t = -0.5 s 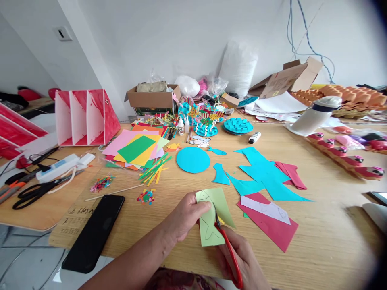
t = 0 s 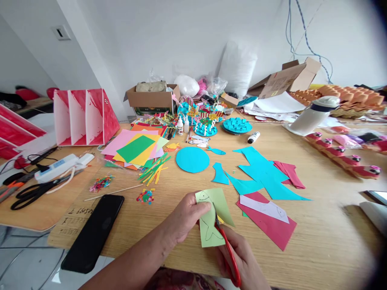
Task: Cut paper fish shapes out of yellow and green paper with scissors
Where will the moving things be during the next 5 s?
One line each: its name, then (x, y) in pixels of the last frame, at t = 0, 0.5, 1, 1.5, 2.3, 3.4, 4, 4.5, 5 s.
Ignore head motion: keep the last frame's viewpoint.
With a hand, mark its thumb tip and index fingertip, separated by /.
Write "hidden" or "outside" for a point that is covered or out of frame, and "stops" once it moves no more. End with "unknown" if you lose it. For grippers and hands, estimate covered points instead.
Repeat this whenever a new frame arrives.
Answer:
light green paper with fish outline: (212, 217) (212, 219) (211, 219) (210, 222) (210, 221) (207, 223) (206, 221) (208, 222) (206, 224)
left hand: (216, 206)/(220, 207) (215, 209)/(219, 211) (215, 208)/(220, 211) (217, 210)/(226, 210) (216, 211)/(223, 212) (213, 209)/(209, 212) (212, 205)/(206, 209) (214, 207)/(208, 211) (214, 211)/(207, 212)
right hand: (213, 231)/(218, 255) (215, 231)/(222, 258) (215, 232)/(225, 259) (214, 233)/(224, 261) (215, 232)/(224, 257) stops

